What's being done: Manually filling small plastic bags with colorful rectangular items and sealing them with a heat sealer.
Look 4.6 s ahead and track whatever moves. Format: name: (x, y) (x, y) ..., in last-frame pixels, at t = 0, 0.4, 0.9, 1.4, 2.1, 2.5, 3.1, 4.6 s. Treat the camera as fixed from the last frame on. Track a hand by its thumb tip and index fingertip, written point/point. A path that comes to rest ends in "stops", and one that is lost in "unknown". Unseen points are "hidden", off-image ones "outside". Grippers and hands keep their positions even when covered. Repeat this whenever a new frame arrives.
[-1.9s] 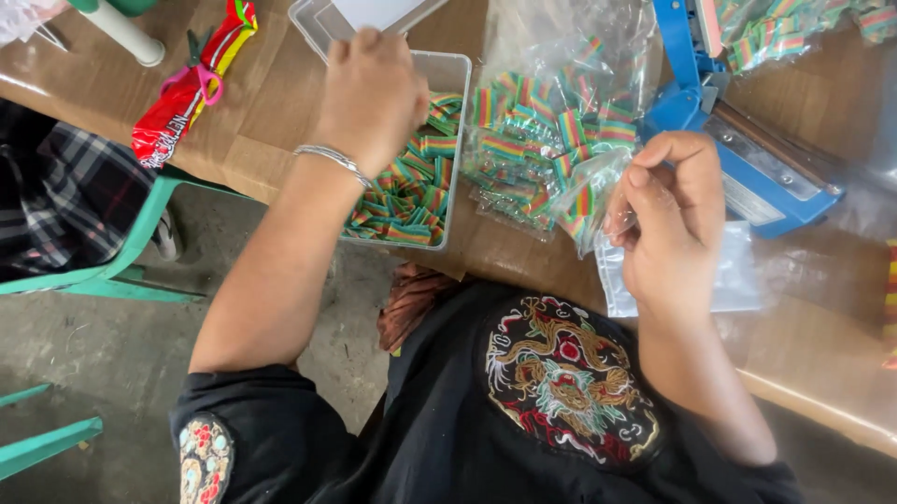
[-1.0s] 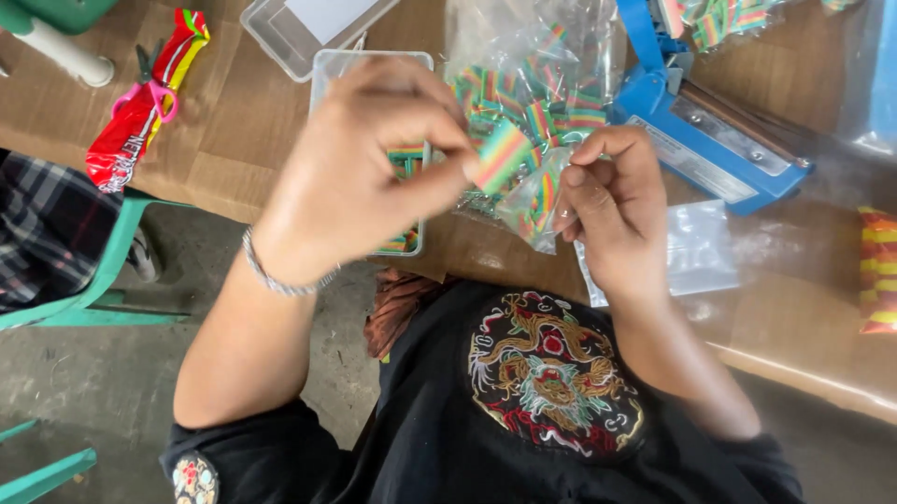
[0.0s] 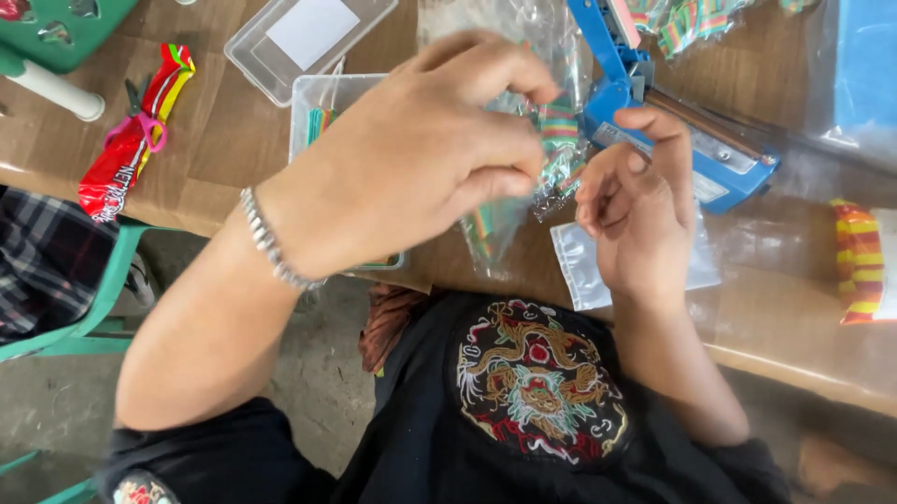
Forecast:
small clear plastic bag of striped candy: (498, 217) (477, 107) (499, 83) hidden hidden hidden hidden hidden
small clear plastic bag: hidden hidden hidden (626, 259) (629, 257) (629, 222) (560, 200) (553, 222)
rainbow striped candy piece: (489, 224) (472, 119) hidden hidden hidden hidden hidden hidden
left hand: (539, 164)/(507, 178) (471, 68)/(455, 68) (519, 25)/(471, 47) (490, 37)/(473, 14) (377, 208)/(369, 173) (437, 228)/(441, 194) (597, 266)/(570, 235) (377, 162)/(363, 163)
right hand: (634, 158)/(624, 129) (634, 167)/(643, 149) (733, 186)/(741, 176) (669, 231)/(684, 204) (709, 235)/(714, 209) (665, 222)/(691, 169) (588, 201)/(624, 165) (566, 211)/(564, 207)

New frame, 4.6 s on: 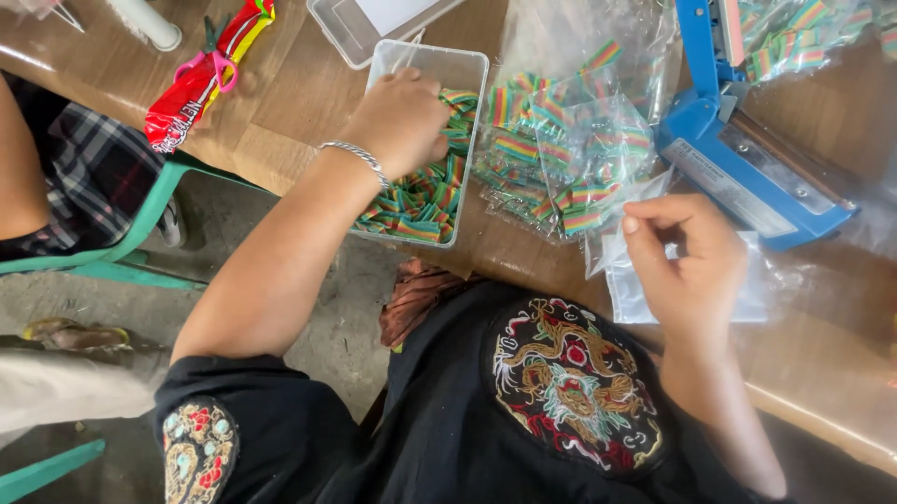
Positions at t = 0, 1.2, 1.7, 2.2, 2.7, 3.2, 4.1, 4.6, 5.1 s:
small clear plastic bag: (617, 227) (584, 232) (581, 224) (564, 226) (571, 238) (576, 233) (645, 229) (621, 218) (613, 217)
rainbow striped candy strips: hidden (496, 222) (569, 206) (542, 172) (577, 209) (605, 211) (618, 247) (588, 239) (586, 235)
left hand: (438, 139)/(424, 138) (464, 219)/(494, 192) (555, 188)/(567, 179) (536, 154)/(548, 162) (560, 190)/(572, 169) (586, 158)/(585, 168) (407, 149)/(429, 139) (412, 152)/(410, 150) (430, 176)/(413, 146)
right hand: (633, 217)/(632, 213) (605, 212)/(605, 210) (601, 177)/(597, 176) (584, 180)/(585, 186) (588, 180)/(586, 184) (590, 173)/(589, 181) (697, 189)/(699, 184) (678, 197)/(677, 194) (669, 194)/(669, 192)

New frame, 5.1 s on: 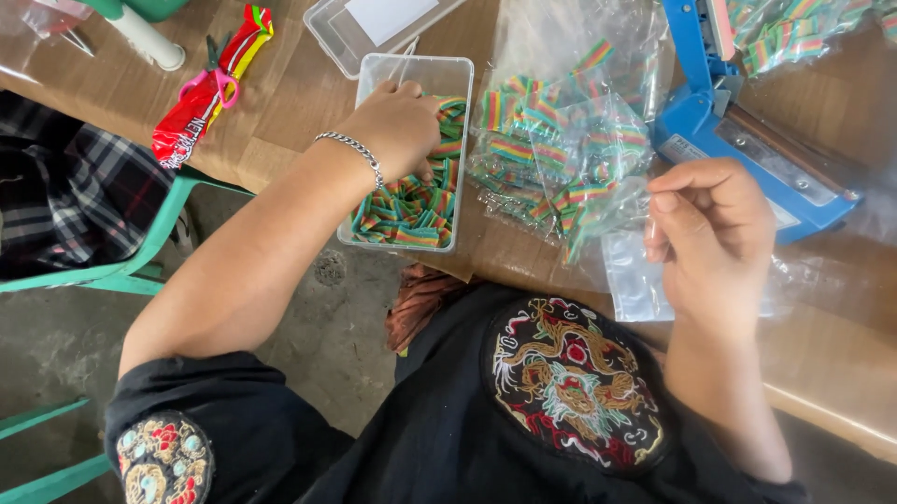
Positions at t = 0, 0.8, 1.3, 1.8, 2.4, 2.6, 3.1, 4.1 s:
small clear plastic bag: (608, 217) (573, 214) (563, 221) (573, 229) (568, 223) (564, 223) (610, 211) (589, 207)
rainbow striped candy strips: (582, 235) (567, 224) hidden hidden hidden hidden hidden hidden
rainbow striped candy piece: hidden (425, 133) (574, 203) (577, 205) (569, 210) (560, 213) (594, 216) (578, 213)
left hand: (430, 181)/(412, 152) (420, 134)/(441, 136) (563, 195)/(579, 172) (566, 180)/(594, 183) (560, 160)/(563, 176) (549, 168)/(548, 193) (567, 211)/(558, 206) (497, 250)/(511, 228)
right hand: (663, 192)/(663, 190) (599, 176)/(594, 172) (577, 168)/(578, 167) (591, 160)/(584, 164) (583, 165)/(582, 167) (579, 168)/(573, 171) (655, 150)/(646, 145) (600, 222)/(594, 174)

